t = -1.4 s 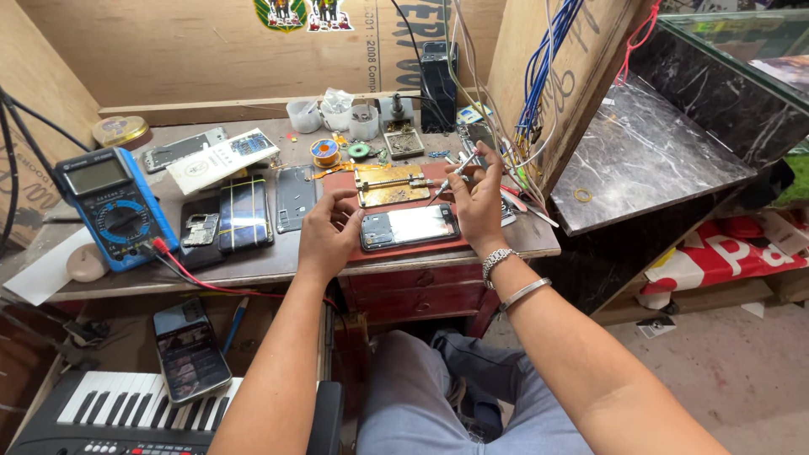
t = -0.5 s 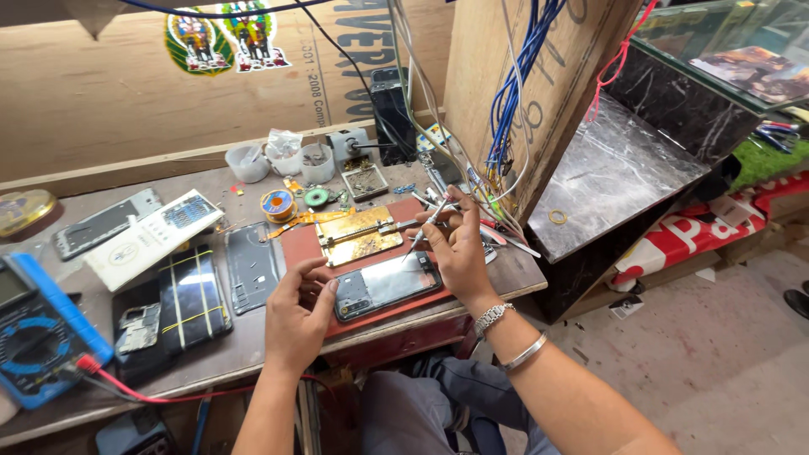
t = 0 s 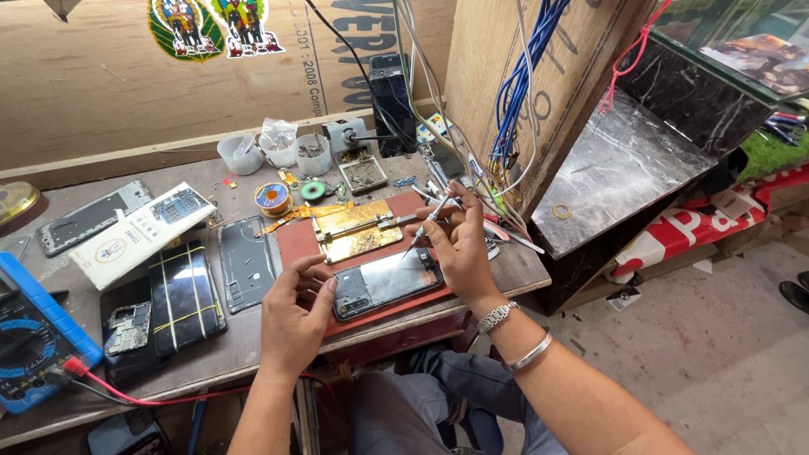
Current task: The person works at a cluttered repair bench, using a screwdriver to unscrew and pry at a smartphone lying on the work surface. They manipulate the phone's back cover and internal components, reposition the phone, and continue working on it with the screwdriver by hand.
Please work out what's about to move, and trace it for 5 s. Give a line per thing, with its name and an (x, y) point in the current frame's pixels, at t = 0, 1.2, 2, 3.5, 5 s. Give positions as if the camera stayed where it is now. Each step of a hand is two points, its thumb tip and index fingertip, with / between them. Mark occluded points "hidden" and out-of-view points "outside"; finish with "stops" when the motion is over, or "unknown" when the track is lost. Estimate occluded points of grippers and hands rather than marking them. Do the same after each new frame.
silver precision screwdriver with pink cap: (430, 219) (374, 247) (360, 271) (369, 267) (370, 266)
left hand: (333, 282)/(325, 260) (321, 285)/(315, 253) (316, 286)/(310, 255) (326, 282)/(321, 254) (327, 284)/(323, 256)
right hand: (430, 223)/(450, 185) (372, 259)/(380, 213) (364, 282)/(360, 240) (365, 281)/(366, 243) (371, 282)/(372, 238)

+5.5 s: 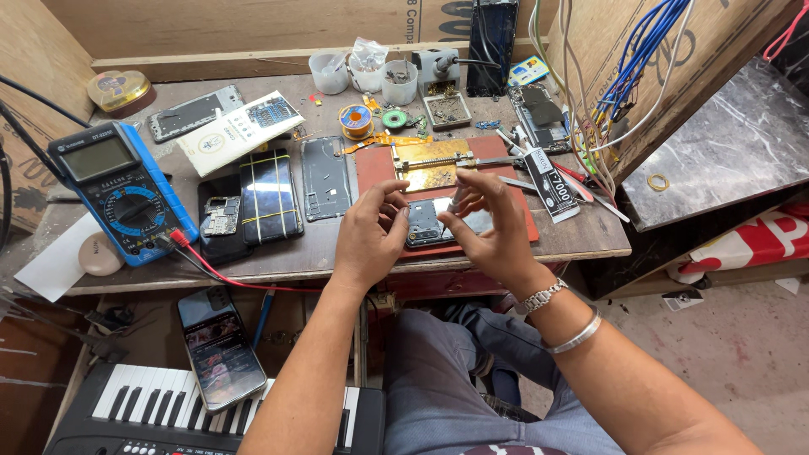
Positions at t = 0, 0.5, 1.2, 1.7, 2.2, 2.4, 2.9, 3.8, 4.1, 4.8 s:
silver precision screwdriver with pink cap: (454, 200) (452, 201) (465, 186) (487, 138) (494, 135) (495, 147) (474, 171) (440, 200) (448, 197) (458, 158)
left hand: (405, 212)/(407, 186) (405, 212)/(405, 187) (405, 212)/(406, 187) (404, 212)/(406, 188) (404, 212)/(406, 188) (404, 212)/(406, 189) (402, 213)/(404, 188) (402, 212)/(404, 186) (403, 213)/(405, 188) (435, 244)/(437, 216)
right hand: (444, 219)/(463, 172) (450, 222)/(460, 166) (454, 212)/(485, 147) (470, 156)/(475, 140) (476, 143)/(484, 134) (472, 160)/(476, 140) (454, 198)/(505, 129) (429, 228)/(454, 159) (436, 222)/(471, 152) (437, 185)/(474, 119)

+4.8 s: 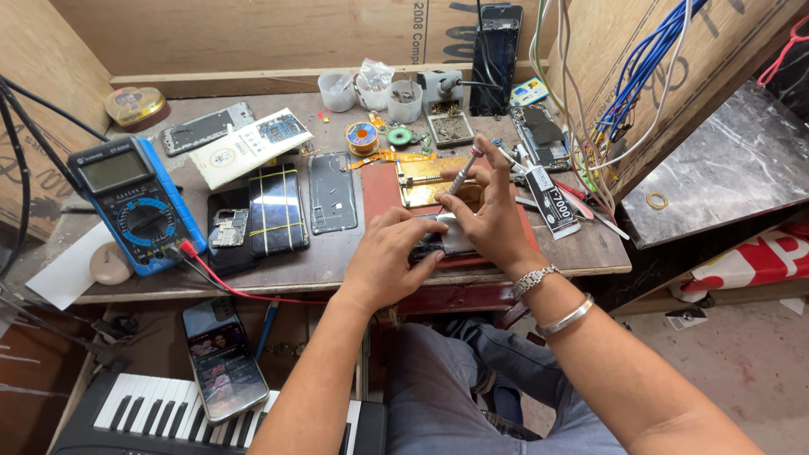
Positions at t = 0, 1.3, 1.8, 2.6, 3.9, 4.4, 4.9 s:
silver precision screwdriver with pink cap: (463, 174) (441, 198) (457, 189) (446, 199) (441, 192) (437, 182) (435, 186)
left hand: (440, 258)/(442, 230) (435, 273)/(422, 265) (441, 270)/(427, 263) (441, 268)/(429, 259) (439, 260)/(426, 249) (432, 256)/(428, 232) (431, 256)/(429, 239)
right hand: (442, 200)/(479, 138) (428, 220)/(450, 160) (445, 195)/(460, 161) (444, 186)/(453, 165) (433, 198)/(444, 159) (428, 189)/(438, 145) (431, 189)/(438, 149)

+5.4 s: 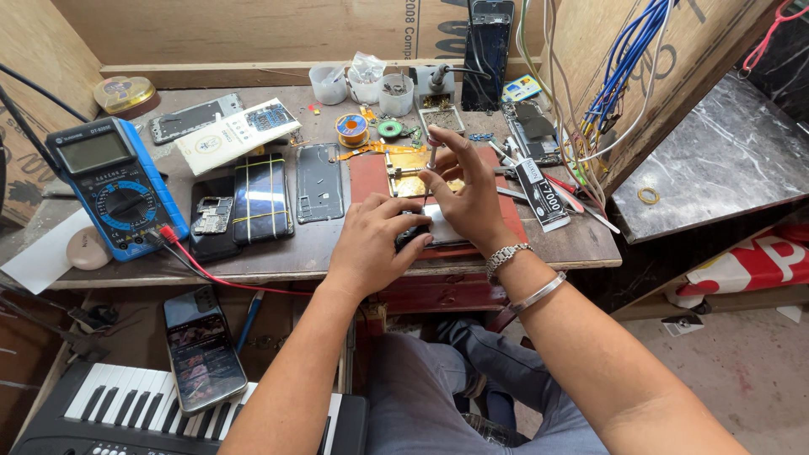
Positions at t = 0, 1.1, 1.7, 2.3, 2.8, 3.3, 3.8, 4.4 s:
silver precision screwdriver with pink cap: (430, 167) (431, 165) (431, 159) (448, 151) (451, 148) (453, 146) (466, 147) (445, 144)
right hand: (424, 175)/(433, 129) (429, 174)/(434, 127) (425, 177)/(437, 125) (445, 160)/(466, 112) (446, 155)/(469, 106) (440, 158)/(441, 146) (448, 151)/(454, 149) (433, 167)/(463, 111)

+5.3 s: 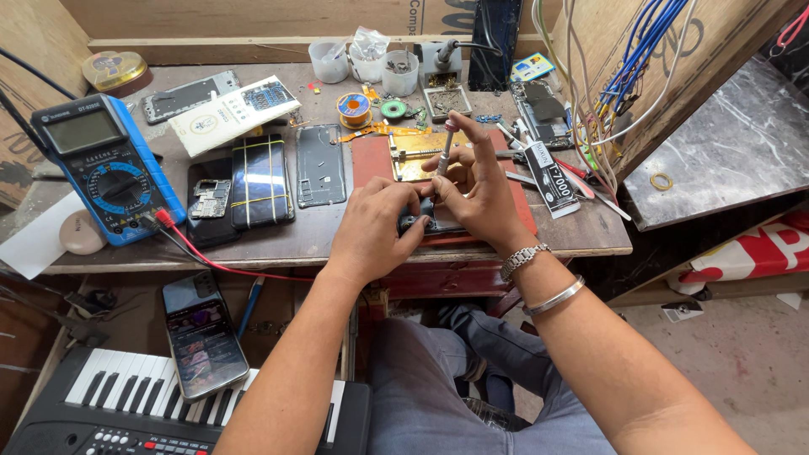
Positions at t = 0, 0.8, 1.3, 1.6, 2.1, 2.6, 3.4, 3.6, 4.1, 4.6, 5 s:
silver precision screwdriver with pink cap: (445, 154) (443, 175) (443, 172) (446, 169) (460, 161) (454, 166) (472, 137) (472, 132) (473, 125) (492, 141) (467, 180)
left hand: (424, 223)/(414, 211) (423, 223)/(427, 194) (422, 222)/(425, 199) (423, 222)/(426, 202) (424, 223)/(429, 200) (424, 223)/(429, 200) (422, 222)/(427, 202) (420, 223)/(425, 204) (421, 223)/(424, 204) (419, 223)/(425, 203) (408, 235)/(426, 190)
right hand: (435, 182)/(455, 117) (443, 181)/(451, 140) (431, 189)/(451, 139) (443, 186)/(457, 135) (455, 176)/(479, 120) (448, 181)/(465, 129) (456, 159)/(509, 97) (458, 149)/(503, 91) (454, 136)/(462, 127) (469, 157)/(475, 128) (451, 198)/(504, 131)

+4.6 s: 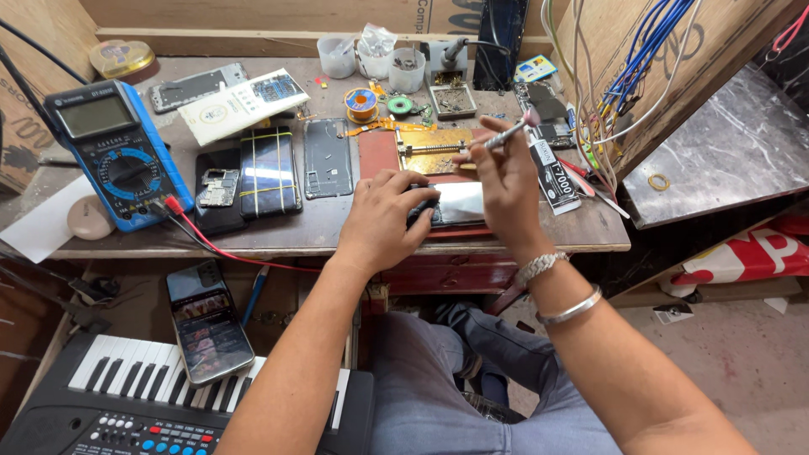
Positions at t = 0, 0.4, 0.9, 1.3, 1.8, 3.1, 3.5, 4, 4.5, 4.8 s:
silver precision screwdriver with pink cap: (501, 136) (476, 173) (445, 179) (450, 180) (430, 184) (438, 189) (435, 193) (439, 182) (461, 152) (435, 177)
left hand: (429, 215)/(434, 195) (418, 225)/(437, 182) (397, 205)/(417, 156) (395, 204)/(414, 158) stops
right hand: (479, 151)/(484, 124) (460, 190)/(513, 127) (434, 205)/(467, 143) (434, 203)/(468, 144) (426, 194)/(431, 158) (429, 193)/(441, 165) (435, 189)/(442, 159) (425, 207)/(455, 144) (448, 182)/(487, 108) (426, 207)/(452, 136)

